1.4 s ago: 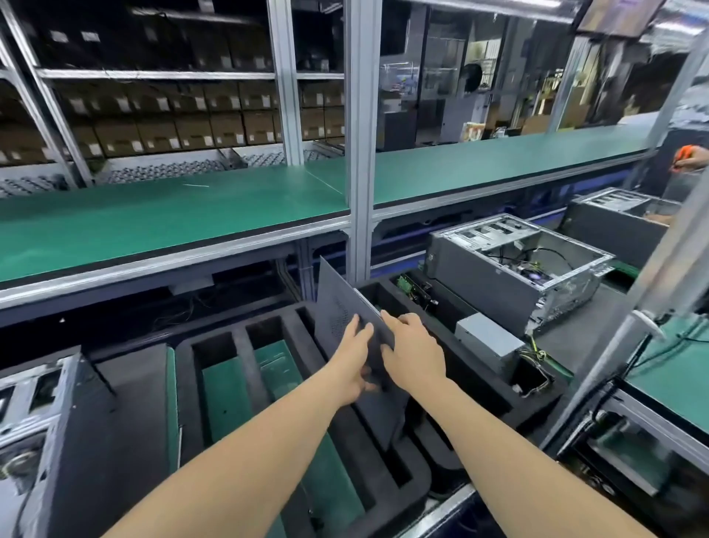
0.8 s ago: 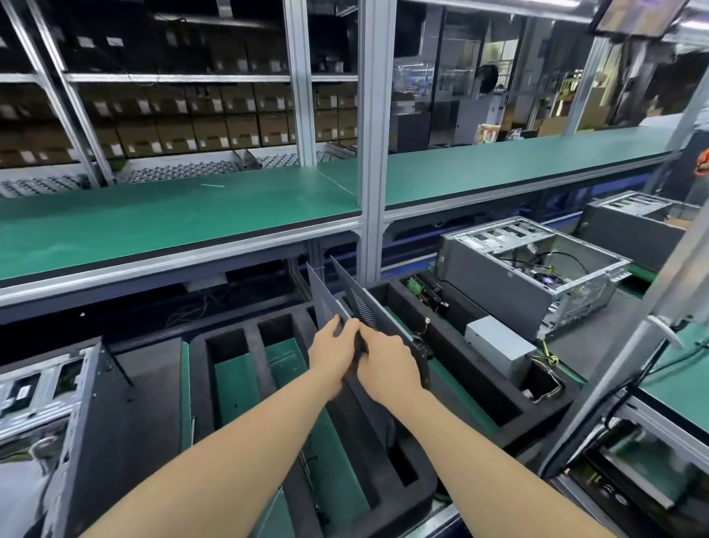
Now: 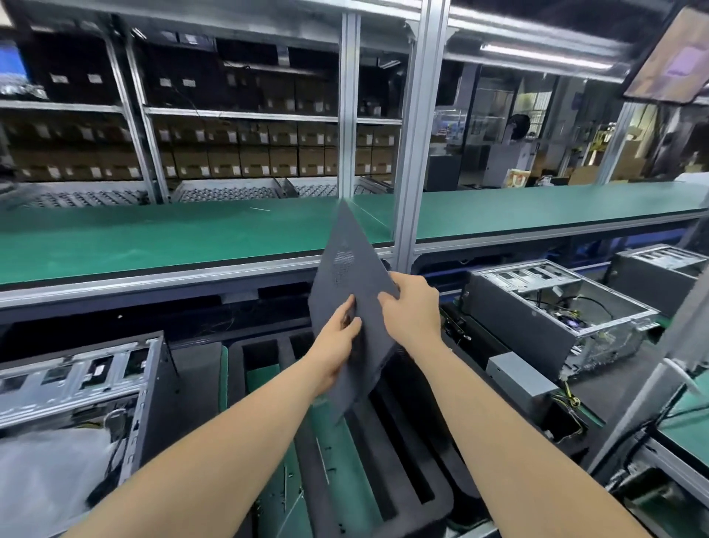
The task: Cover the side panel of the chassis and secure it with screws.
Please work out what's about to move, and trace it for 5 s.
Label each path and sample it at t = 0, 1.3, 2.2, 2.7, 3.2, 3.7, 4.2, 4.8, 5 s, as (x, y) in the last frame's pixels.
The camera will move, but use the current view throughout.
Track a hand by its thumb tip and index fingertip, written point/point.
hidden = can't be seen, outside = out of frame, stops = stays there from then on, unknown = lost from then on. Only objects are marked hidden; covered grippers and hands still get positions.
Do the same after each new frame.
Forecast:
dark grey side panel: (354, 305) outside outside outside outside outside outside outside outside
left hand: (362, 317)/(353, 295) outside outside outside outside outside outside outside outside
right hand: (385, 293)/(376, 279) outside/(1, 448) outside outside outside outside outside outside outside

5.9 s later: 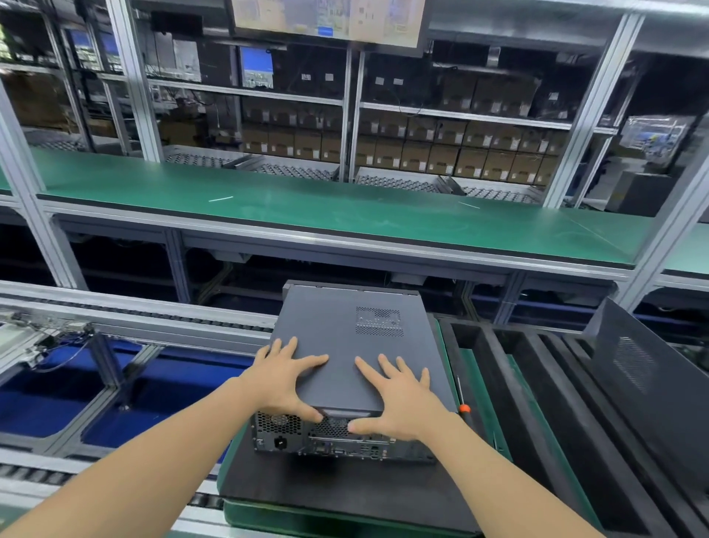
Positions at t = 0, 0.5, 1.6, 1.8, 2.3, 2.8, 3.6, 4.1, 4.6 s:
left hand: (322, 419)/(325, 352) (327, 414)/(325, 350) (315, 405)/(279, 341) (302, 410)/(268, 357) (287, 377)/(261, 354) (287, 389)/(263, 362) (281, 393)/(259, 366) (275, 384)/(263, 364) (408, 387)/(421, 375)
right hand: (349, 424)/(358, 359) (351, 411)/(357, 361) (407, 410)/(444, 369) (407, 412)/(446, 368) (414, 395)/(437, 365) (420, 382)/(444, 362) (415, 405)/(438, 381) (428, 397)/(448, 382) (498, 392)/(491, 393)

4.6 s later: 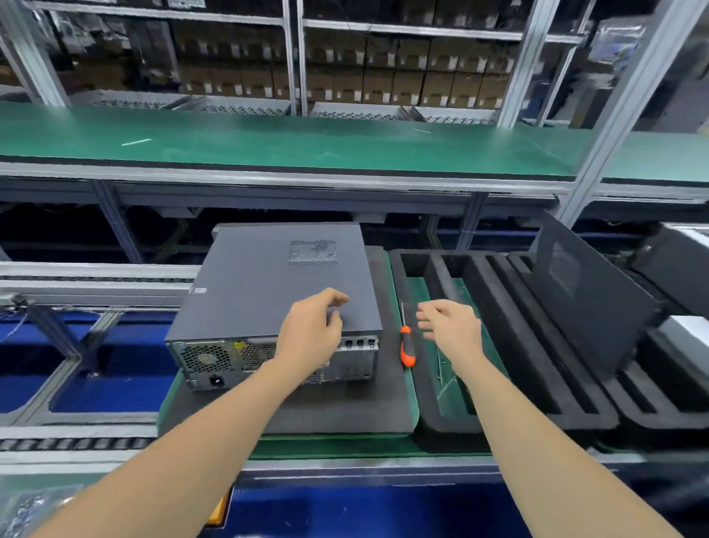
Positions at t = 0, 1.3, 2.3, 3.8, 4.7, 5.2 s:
orange and black screwdriver: (405, 332) (405, 332) (405, 332) (367, 353) (396, 409) (388, 401)
small metal screw: hidden hidden (434, 323) (326, 297) (369, 350) (369, 340)
left hand: (332, 312)/(345, 299) (389, 331)/(399, 321) (432, 317)/(437, 316) (327, 291)/(341, 296) (372, 355)/(381, 351) (375, 347)/(380, 345)
right hand: (425, 308)/(419, 310) (433, 372)/(430, 373) (431, 328)/(424, 329) (370, 365)/(368, 361) (392, 426)/(398, 418) (383, 417)/(389, 405)

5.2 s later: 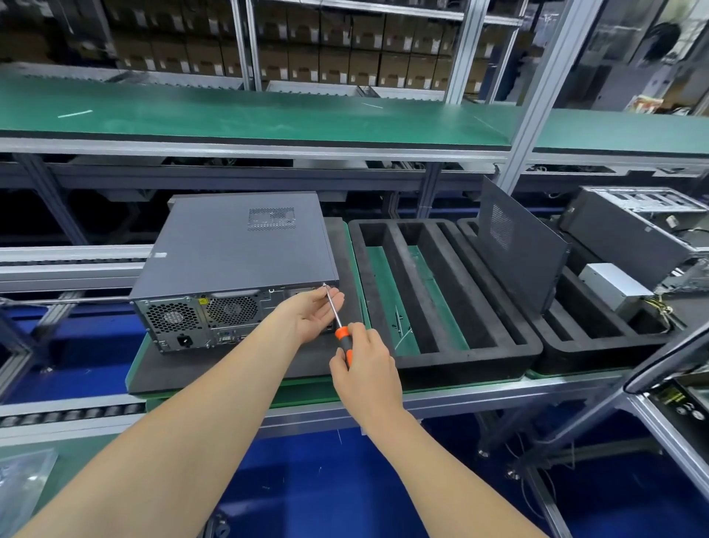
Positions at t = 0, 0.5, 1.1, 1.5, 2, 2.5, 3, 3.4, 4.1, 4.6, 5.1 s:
orange and black screwdriver: (342, 333) (339, 331) (340, 327) (339, 326) (342, 326) (335, 325) (332, 331) (334, 329) (423, 309) (440, 284) (443, 286)
left hand: (331, 293)/(336, 292) (333, 295)/(341, 296) (331, 298)/(339, 296) (327, 295)/(341, 290) (329, 295)/(342, 292) (327, 290)/(340, 291) (332, 291)/(337, 299) (334, 290)/(338, 300) (387, 310)/(396, 308) (388, 305)/(395, 302) (394, 322)/(404, 320)
right hand: (338, 346)/(344, 336) (352, 328)/(347, 333) (335, 326)/(350, 337) (352, 331)/(327, 337) (353, 330)/(333, 341) (342, 332)/(322, 339) (336, 332)/(322, 350) (329, 325)/(330, 345) (418, 307)/(405, 323) (432, 293)/(433, 302) (436, 294)/(434, 297)

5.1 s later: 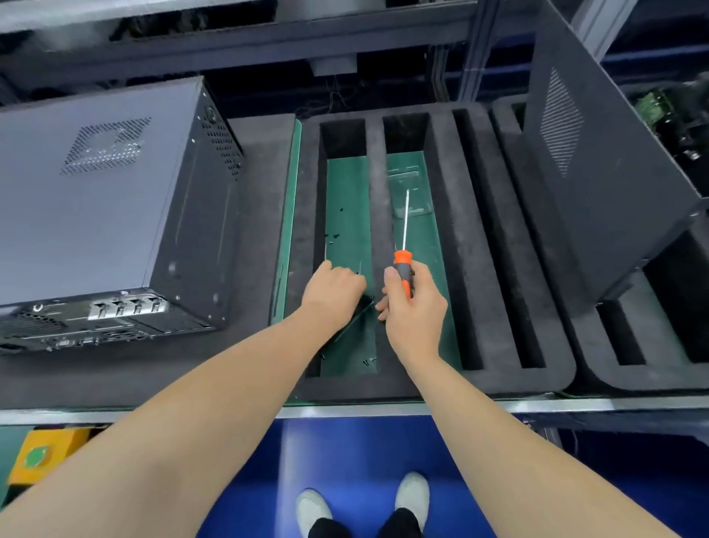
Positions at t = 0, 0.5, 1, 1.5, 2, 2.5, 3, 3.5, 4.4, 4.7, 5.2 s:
orange and black screwdriver: (403, 258) (397, 258) (210, 212) outside outside outside outside outside outside outside outside
small metal screw: hidden (359, 251) (119, 125) outside outside outside outside outside outside outside outside
left hand: (340, 298)/(347, 302) (357, 254)/(359, 254) (116, 125)/(150, 136) outside outside outside outside outside outside outside outside
right hand: (392, 270)/(392, 273) (386, 270)/(384, 276) (219, 235)/(194, 208) outside outside outside outside outside outside outside outside

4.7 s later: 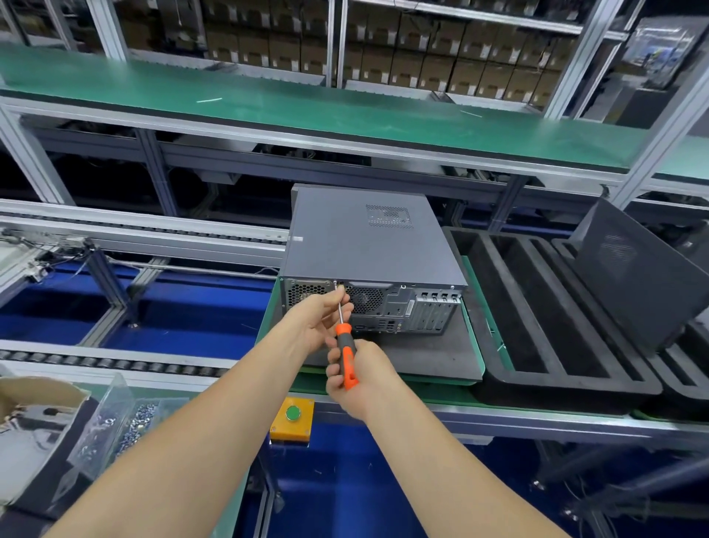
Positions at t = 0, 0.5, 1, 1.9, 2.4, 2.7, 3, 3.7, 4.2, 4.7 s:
orange and black screwdriver: (343, 331) (344, 325) (345, 327) (348, 331) (345, 328) (350, 334) (346, 328) (347, 328) (334, 355) (211, 473)
left hand: (346, 291)/(350, 299) (340, 292)/(352, 293) (345, 290)/(351, 299) (345, 289)/(349, 302) (349, 288)/(347, 304) (342, 296)/(349, 295) (342, 290)/(346, 299) (347, 288)/(348, 298) (337, 347)/(336, 352) (207, 495)/(207, 488)
right hand: (347, 346)/(325, 349) (346, 326)/(327, 335) (352, 333)/(324, 346) (350, 348)/(330, 349) (351, 327)/(327, 340) (356, 320)/(340, 348) (350, 326)/(331, 339) (348, 322)/(325, 338) (337, 348)/(335, 352) (213, 472)/(213, 476)

